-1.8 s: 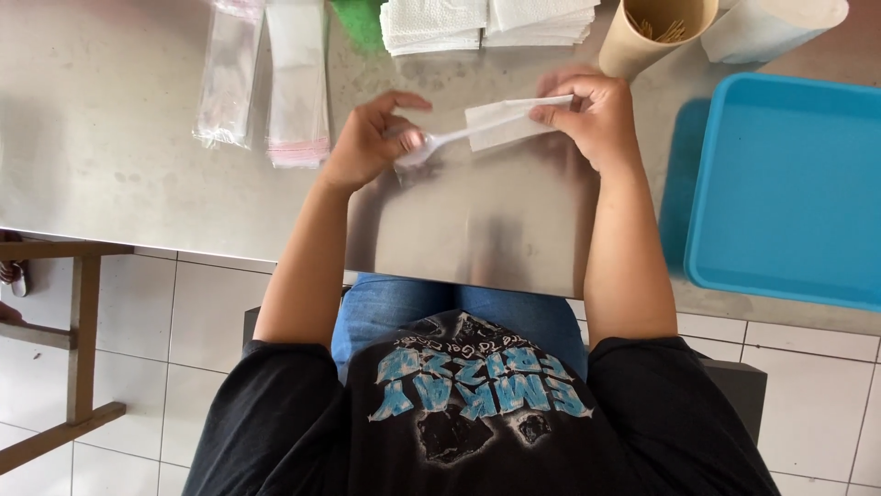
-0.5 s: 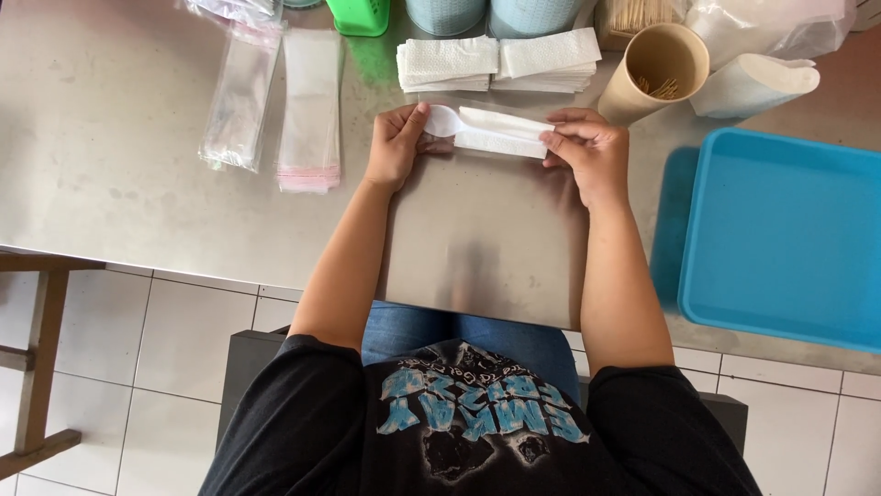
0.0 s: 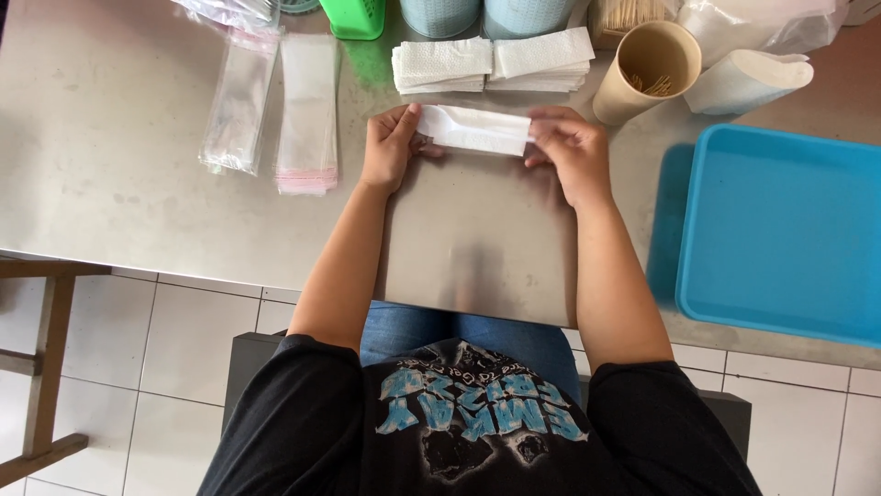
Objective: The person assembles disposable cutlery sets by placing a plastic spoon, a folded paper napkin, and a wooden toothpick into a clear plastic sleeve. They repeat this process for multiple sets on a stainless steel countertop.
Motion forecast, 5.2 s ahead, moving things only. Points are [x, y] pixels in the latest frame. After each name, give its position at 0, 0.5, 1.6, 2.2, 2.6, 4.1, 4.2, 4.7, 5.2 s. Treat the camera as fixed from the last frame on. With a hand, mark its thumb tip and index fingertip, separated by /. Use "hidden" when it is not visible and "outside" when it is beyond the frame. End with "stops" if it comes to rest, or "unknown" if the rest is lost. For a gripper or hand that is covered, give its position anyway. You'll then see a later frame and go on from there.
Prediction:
clear plastic sleeve with spoon and napkin: [475, 130] [483, 151] [480, 191] [482, 214] [482, 214] [482, 214] [482, 214] [456, 183] [440, 175]
brown paper cup of toothpicks: [647, 72] [647, 72] [652, 72] [587, 106] [587, 115] [635, 77] stops
left hand: [416, 103]/[430, 125] [424, 171]/[439, 159] [496, 254]/[500, 200] [550, 122]/[587, 103] [535, 108]/[559, 118] [362, 141]/[372, 147] [353, 143]/[364, 148] [352, 146]/[365, 153] [334, 108]/[336, 114]
right hand: [533, 126]/[531, 121] [519, 131]/[553, 80] [603, 98]/[709, 74] [559, 104]/[618, 73] [569, 108]/[615, 78] [543, 179]/[582, 171] [486, 220]/[524, 219] [467, 241]/[484, 229] [487, 201]/[494, 195]

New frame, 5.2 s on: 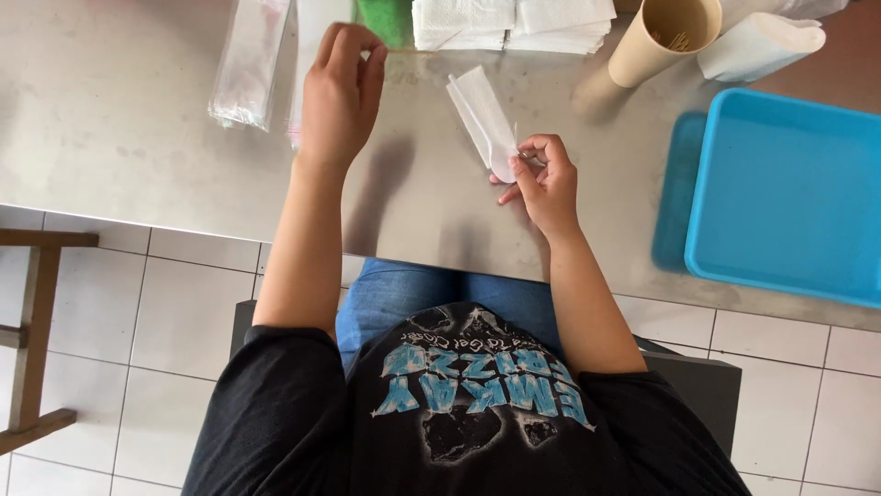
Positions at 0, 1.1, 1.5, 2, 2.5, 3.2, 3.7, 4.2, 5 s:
clear plastic sleeve with spoon and napkin: [482, 120] [480, 119] [478, 121] [482, 96] outside outside [453, 84] outside outside
wooden toothpick: hidden [427, 77] [433, 97] [452, 91] hidden hidden hidden hidden hidden
left hand: [373, 50]/[373, 57] [395, 45]/[398, 50] [408, 60]/[412, 67] [424, 43]/[434, 60] outside [449, 16]/[451, 14] [451, 108]/[451, 99] outside outside
right hand: [513, 159]/[520, 154] [509, 162]/[517, 154] [509, 161]/[516, 151] [526, 132]/[536, 121] [568, 24]/[586, 5] [479, 55]/[490, 43] [463, 74]/[475, 42] outside outside

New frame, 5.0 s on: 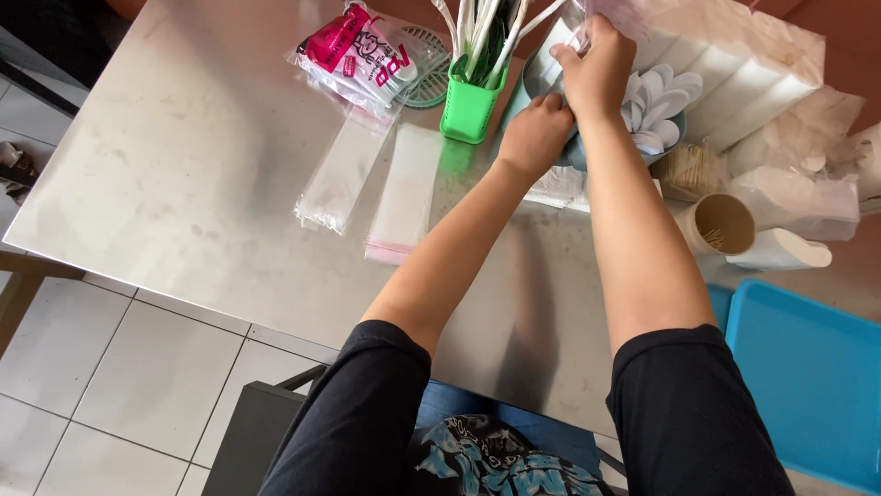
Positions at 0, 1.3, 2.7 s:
left hand: [552, 128]/[562, 122] [552, 242]/[556, 224] [407, 222]/[385, 206]
right hand: [550, 47]/[580, 49] [690, 247]/[688, 256] [651, 255]/[646, 261]

